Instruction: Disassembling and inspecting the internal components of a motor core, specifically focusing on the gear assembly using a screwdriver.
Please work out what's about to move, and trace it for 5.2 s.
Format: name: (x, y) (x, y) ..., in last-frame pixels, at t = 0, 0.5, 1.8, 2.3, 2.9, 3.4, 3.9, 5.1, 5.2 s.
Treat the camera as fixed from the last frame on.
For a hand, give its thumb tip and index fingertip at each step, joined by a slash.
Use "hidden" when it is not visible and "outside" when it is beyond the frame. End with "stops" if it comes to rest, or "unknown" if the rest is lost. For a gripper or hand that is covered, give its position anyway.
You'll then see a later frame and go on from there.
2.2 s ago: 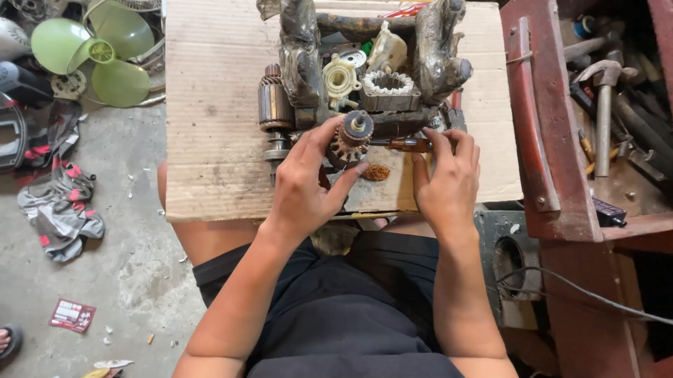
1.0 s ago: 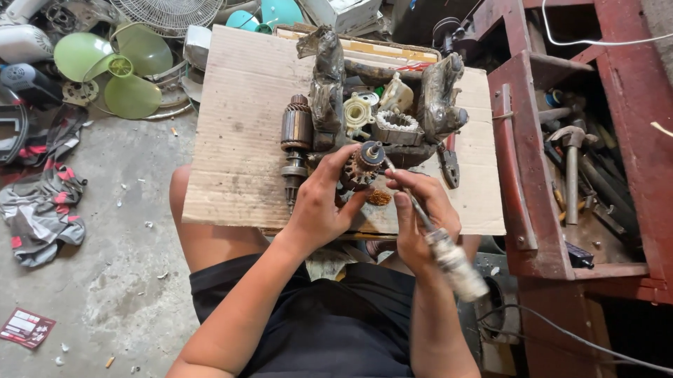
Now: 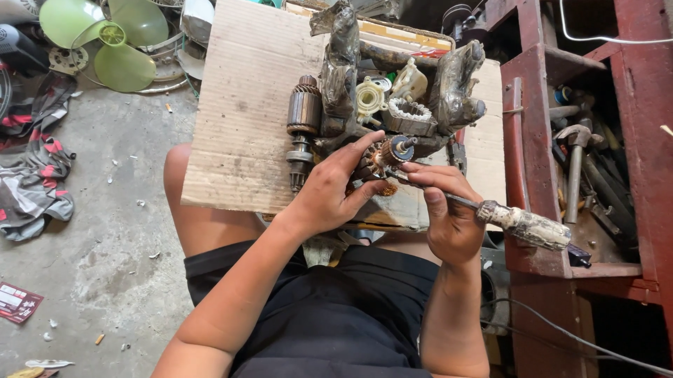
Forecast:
copper-wound motor armature with blue bearing: (382, 158) (386, 165) (388, 166) (386, 161) (388, 171) (391, 175) (390, 173) (393, 168) (394, 168)
screwdriver with worn white handle: (488, 211) (489, 198) (480, 179) (485, 206) (486, 182) (476, 159) (465, 169) (470, 195) (453, 188)
left hand: (386, 183)/(383, 128) (388, 191)/(385, 130) (392, 191)/(391, 133) (389, 188)/(387, 132) (388, 196)/(392, 142) (390, 198)/(396, 145) (390, 195)/(394, 142) (394, 191)/(395, 146) (395, 192)/(394, 147)
right hand: (431, 184)/(411, 174) (429, 178)/(412, 176) (433, 171)/(422, 175) (437, 183)/(425, 178) (432, 176)/(421, 176) (428, 168)/(420, 175) (428, 173)/(421, 169) (431, 180)/(423, 182) (422, 180)/(415, 178)

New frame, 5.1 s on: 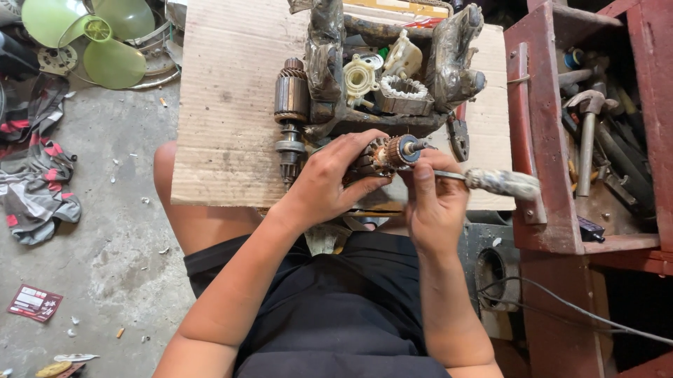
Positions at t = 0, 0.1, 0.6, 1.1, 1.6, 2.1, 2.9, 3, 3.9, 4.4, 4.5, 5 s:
screwdriver with worn white handle: (471, 178) (454, 171) (443, 184) (448, 202) (441, 228) (412, 238) (488, 198) (487, 197) (396, 235) (428, 228) (444, 218) (436, 223)
right hand: (429, 165)/(420, 167) (420, 165)/(412, 163) (418, 168)/(407, 145) (405, 172)/(410, 152) (394, 176)/(401, 162) (374, 176)/(387, 164) (435, 172)/(423, 169) (434, 171)/(422, 167) (377, 169)/(388, 159) (396, 175)/(406, 168) (404, 172)/(406, 170) (398, 172)/(404, 174)

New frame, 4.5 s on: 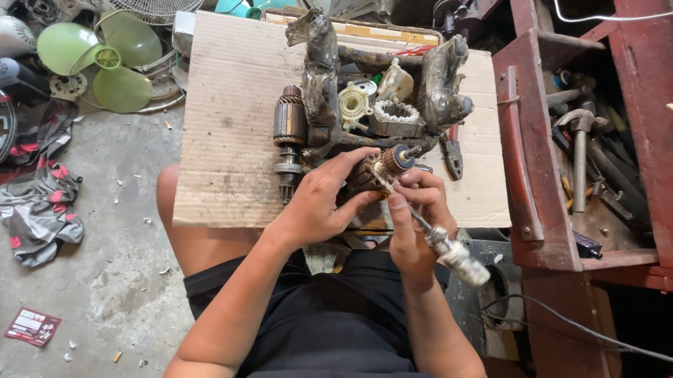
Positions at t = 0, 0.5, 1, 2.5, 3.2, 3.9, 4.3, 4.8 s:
copper-wound motor armature with blue bearing: (381, 168) (383, 168) (390, 165) (363, 147) (376, 157) (371, 152) (361, 158) (363, 168)
screwdriver with worn white handle: (435, 237) (428, 242) (410, 255) (473, 244) (450, 144) hidden hidden hidden
left hand: (379, 193)/(378, 147) (383, 194)/(377, 151) (385, 192)/(377, 150) (375, 175)/(352, 134) (384, 183)/(369, 139) (367, 184)/(357, 143) (365, 182)/(354, 142) (375, 193)/(358, 151)
right hand: (395, 193)/(397, 190) (390, 193)/(395, 194) (383, 195)/(391, 195) (426, 199)/(422, 209) (440, 162)/(466, 138) (369, 181)/(364, 171) (470, 164)/(465, 158) (395, 158)/(398, 158)

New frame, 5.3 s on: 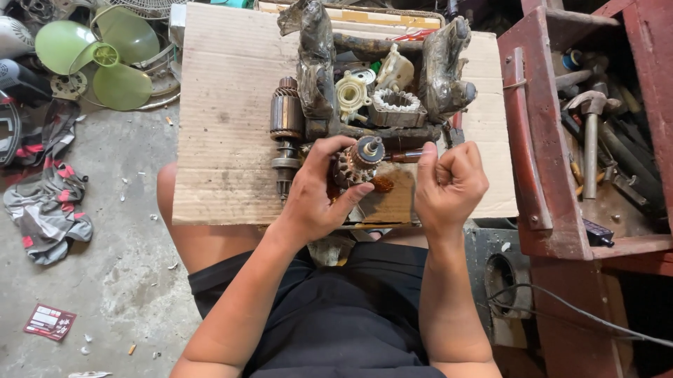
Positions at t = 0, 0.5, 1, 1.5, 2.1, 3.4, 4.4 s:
copper-wound motor armature with blue bearing: (357, 163) (345, 148) (351, 151) (347, 152) (362, 154) (366, 157) (361, 155)
left hand: (373, 188)/(353, 139) (356, 172)/(340, 128) (364, 175)/(342, 129) (367, 172)/(337, 128) (371, 178)/(355, 132) stops
right hand: (430, 144)/(439, 185) (415, 146)/(428, 172) (384, 170)/(382, 159) (387, 163)/(384, 150) (373, 173)/(378, 163) (405, 163)/(398, 166) (400, 168)/(402, 169)

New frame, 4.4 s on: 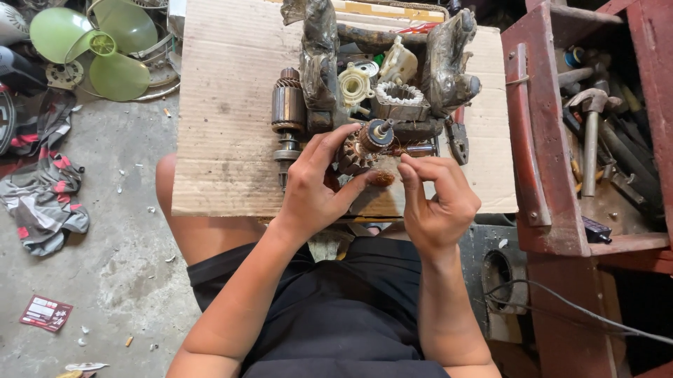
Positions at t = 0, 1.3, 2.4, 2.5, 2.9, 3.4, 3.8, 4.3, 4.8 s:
screwdriver with worn white handle: hidden hidden hidden hidden hidden hidden hidden (442, 140) (505, 152)
right hand: (403, 161)/(405, 162) (404, 164)/(403, 133) (386, 159)/(388, 165) (391, 161)/(387, 168) (387, 164)/(391, 162) (382, 165)/(383, 166) (463, 147)/(451, 146) (443, 164)/(449, 149) (468, 176)/(471, 163)

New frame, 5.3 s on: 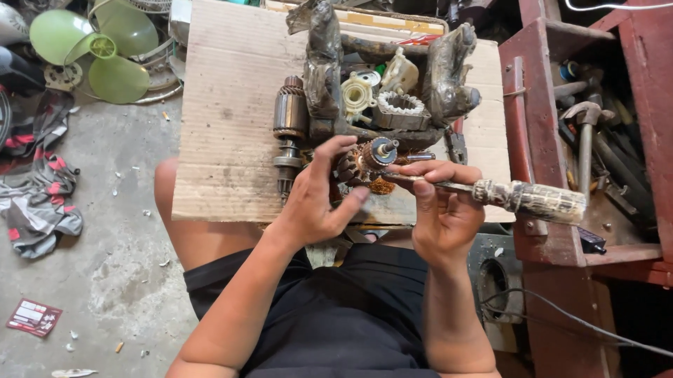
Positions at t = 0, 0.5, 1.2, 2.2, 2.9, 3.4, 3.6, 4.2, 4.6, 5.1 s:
copper-wound motor armature with blue bearing: (367, 161) (367, 159) (372, 161) (374, 168) (371, 166) (379, 159) (381, 156) (380, 151) (372, 146) (361, 152)
screwdriver with worn white handle: (483, 191) (484, 172) (475, 147) (436, 144) (445, 173) (461, 207) (449, 218) (400, 253) (433, 265) (469, 136)
left hand: (362, 189)/(353, 138) (366, 184)/(354, 141) (365, 186)/(358, 142) (370, 190)/(369, 143) (372, 191)/(367, 142) (377, 186)/(371, 140) (377, 183)/(370, 137) (372, 179)/(367, 133) (377, 173)/(356, 131) (375, 176)/(350, 133)
right hand: (423, 178)/(431, 177) (428, 169)/(435, 167) (415, 154)/(424, 156) (407, 156)/(407, 155) (400, 171)/(404, 172) (404, 186)/(418, 186) (390, 189)/(408, 194) (360, 207)/(366, 210) (386, 218)/(386, 221) (463, 161)/(470, 149)

